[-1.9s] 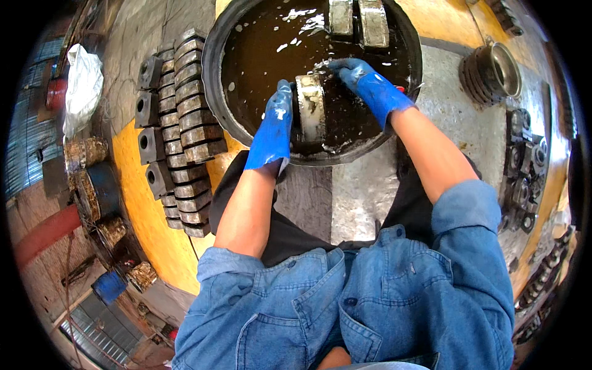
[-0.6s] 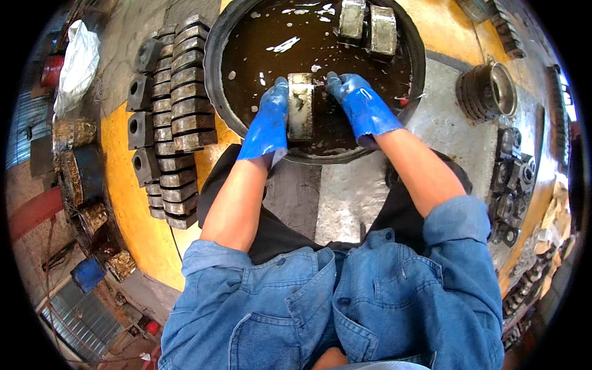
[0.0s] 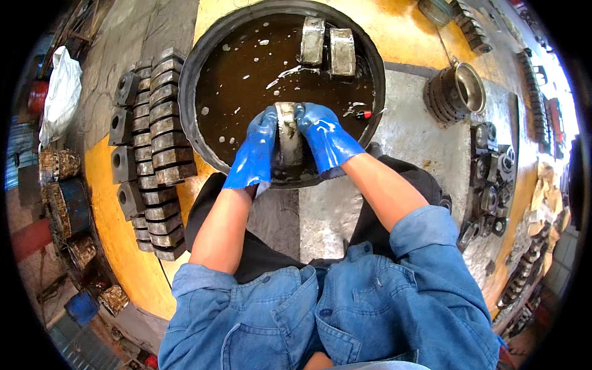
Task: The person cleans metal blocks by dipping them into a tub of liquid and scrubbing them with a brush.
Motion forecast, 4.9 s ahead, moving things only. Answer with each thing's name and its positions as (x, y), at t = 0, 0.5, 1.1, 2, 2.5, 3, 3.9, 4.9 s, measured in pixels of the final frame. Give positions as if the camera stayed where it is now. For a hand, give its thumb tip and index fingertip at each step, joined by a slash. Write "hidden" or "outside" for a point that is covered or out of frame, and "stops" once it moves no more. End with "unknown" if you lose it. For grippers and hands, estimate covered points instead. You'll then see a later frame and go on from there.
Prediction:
curved metal block: (288, 132) (290, 134) (283, 133) (271, 116) (254, 121) (261, 120) (261, 127) (261, 126)
left hand: (263, 109)/(281, 114) (270, 109)/(285, 112) (278, 115)/(290, 110) (240, 103)/(258, 97) (232, 98)/(247, 97) (241, 95)/(249, 97) (235, 95)/(249, 98) (235, 96)/(249, 100)
right hand: (291, 107)/(297, 113) (314, 112)/(314, 112) (301, 120)/(297, 118) (287, 123)/(271, 137) (275, 138)/(266, 148) (264, 137)/(262, 139) (263, 135)/(258, 136) (259, 137)/(256, 136)

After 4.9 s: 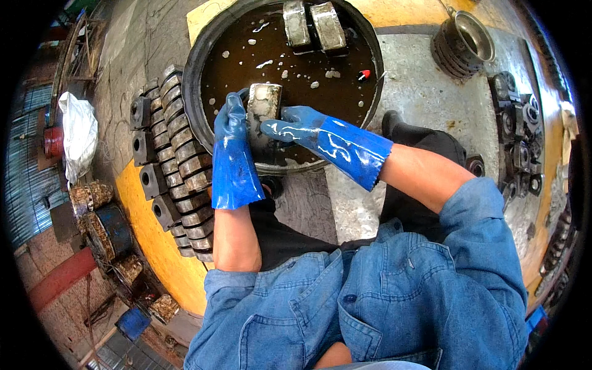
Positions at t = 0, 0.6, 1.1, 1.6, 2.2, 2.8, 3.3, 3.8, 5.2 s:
left hand: (231, 94)/(249, 94) (213, 98)/(235, 92) (193, 108)/(222, 92) (200, 107)/(225, 94) (213, 103)/(234, 95) (248, 117)/(251, 103) unknown
right hand: (260, 127)/(262, 126) (250, 148)/(248, 132) (244, 167)/(250, 134) (245, 170)/(255, 142) (250, 167)/(257, 142) (271, 150)/(266, 159) (559, 105)/(549, 74) (439, 35)/(453, 17) (372, 18)/(378, 6)

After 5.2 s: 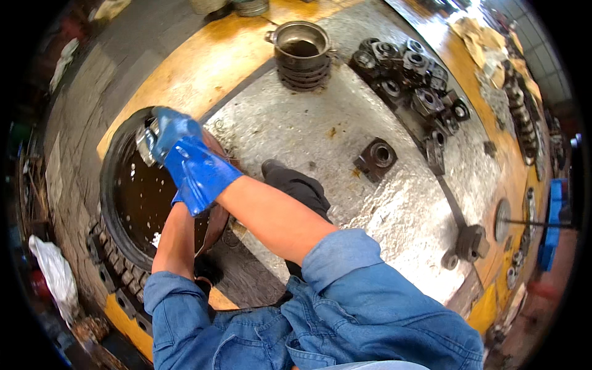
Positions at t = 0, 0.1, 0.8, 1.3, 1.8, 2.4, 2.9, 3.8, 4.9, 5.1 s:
curved metal block: (144, 148) (144, 148) (144, 148) (144, 148) (144, 148) (144, 148) (144, 148) (144, 148) (150, 135) (147, 137)
brush with red-tipped handle: (205, 154) (205, 154) (205, 154) (205, 154) (205, 154) (205, 154) (182, 242) (150, 214) (153, 206) (155, 217)
left hand: (212, 156)/(214, 157) (218, 155)/(219, 154) (199, 194)/(194, 178) (212, 189)/(214, 183) (192, 218)/(193, 204) (184, 220)/(175, 213) (185, 227)/(184, 225) (148, 199)/(159, 189) (162, 137)/(148, 132) (161, 139)/(149, 135)
right hand: (152, 131)/(159, 114) (158, 124)/(167, 117) (163, 110)/(177, 94) (165, 111)/(178, 95) (163, 115)/(175, 98) (163, 123)/(174, 115) (162, 131)/(171, 118) (160, 207)/(152, 191) (176, 209)/(175, 203) (176, 216)/(178, 209)

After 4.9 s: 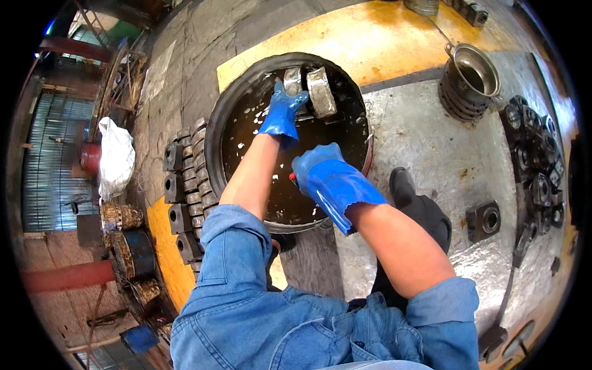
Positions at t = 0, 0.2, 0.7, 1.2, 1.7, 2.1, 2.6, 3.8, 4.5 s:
curved metal block: (293, 85) (289, 85) (289, 105) (283, 156) (287, 165) (281, 175) (282, 168) (274, 157) (267, 154)
brush with red-tipped handle: (294, 178) (287, 188) (305, 172) (312, 158) (318, 139) (273, 154) (238, 237) (270, 206) (281, 166)
left hand: (305, 93)/(288, 80) (304, 95)/(288, 84) (302, 122)/(293, 109) (291, 180)/(277, 147) (280, 195)/(259, 174) (244, 187)/(251, 182) (239, 184)/(256, 180) (274, 174)/(269, 163) (255, 168)/(260, 162)
right hand: (304, 182)/(303, 174) (298, 188)/(301, 180) (309, 172)/(314, 166) (309, 153)/(318, 146) (312, 135)/(320, 135) (280, 143)/(294, 141) (264, 216)/(258, 205) (294, 185)/(289, 177) (278, 152)/(276, 154)

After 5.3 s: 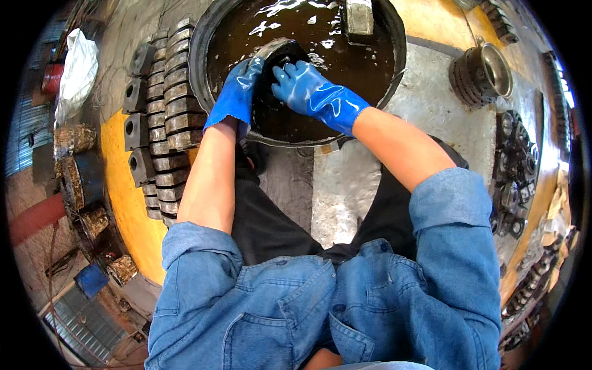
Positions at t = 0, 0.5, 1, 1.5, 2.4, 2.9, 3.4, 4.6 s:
curved metal block: (278, 54) (282, 51) (274, 52) (272, 51) (277, 57) (278, 58) (276, 59) (297, 75)
brush with red-tipped handle: (313, 64) (313, 67) (300, 62) (269, 79) (301, 69) (306, 76) (310, 77) (320, 102)
left hand: (261, 61)/(266, 61) (256, 62)/(259, 61) (254, 60)/(258, 59) (256, 61)/(261, 60) (266, 62)/(261, 59) (275, 63)/(271, 56) (274, 63)/(271, 57) (292, 94)/(291, 68)
right hand: (288, 92)/(280, 85) (303, 56)/(299, 57) (289, 52)/(284, 56) (279, 78)/(272, 72) (293, 70)/(294, 63) (301, 64)/(299, 69) (297, 79)/(297, 68) (312, 99)/(304, 88)

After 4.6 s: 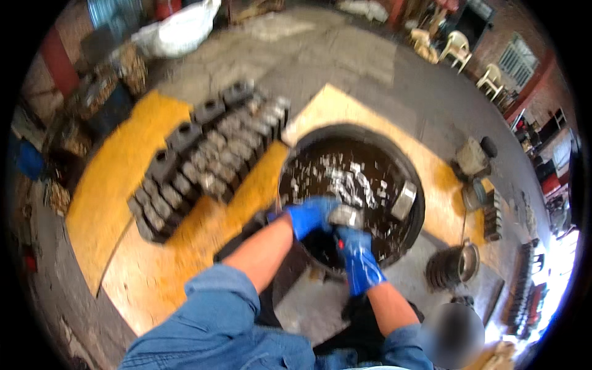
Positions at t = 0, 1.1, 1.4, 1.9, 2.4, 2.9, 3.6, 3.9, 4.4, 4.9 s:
curved metal block: (345, 217) (342, 203) (339, 198) (348, 201) (346, 200) (344, 198) (348, 200) (346, 201) (351, 210) (347, 212)
brush with red-tipped handle: (340, 242) (356, 221) (354, 222) (351, 220) (333, 236) (355, 218) (351, 212) (354, 219) (371, 232) (372, 234)
left hand: (334, 227)/(344, 211) (330, 219)/(332, 193) (330, 211)/(330, 189) (339, 197)/(337, 191) (334, 195)/(334, 189) (332, 192)/(335, 191) (337, 194)/(335, 189) (334, 196)/(333, 191) (338, 205)/(335, 196) (341, 216)/(340, 206)
right hand: (337, 237)/(336, 227) (349, 218)/(351, 214) (351, 214)/(349, 217) (338, 215)/(338, 210) (337, 226)/(332, 215) (358, 212)/(356, 209) (336, 213)/(337, 206) (345, 214)/(347, 209) (371, 226)/(369, 226) (362, 230)/(363, 224)

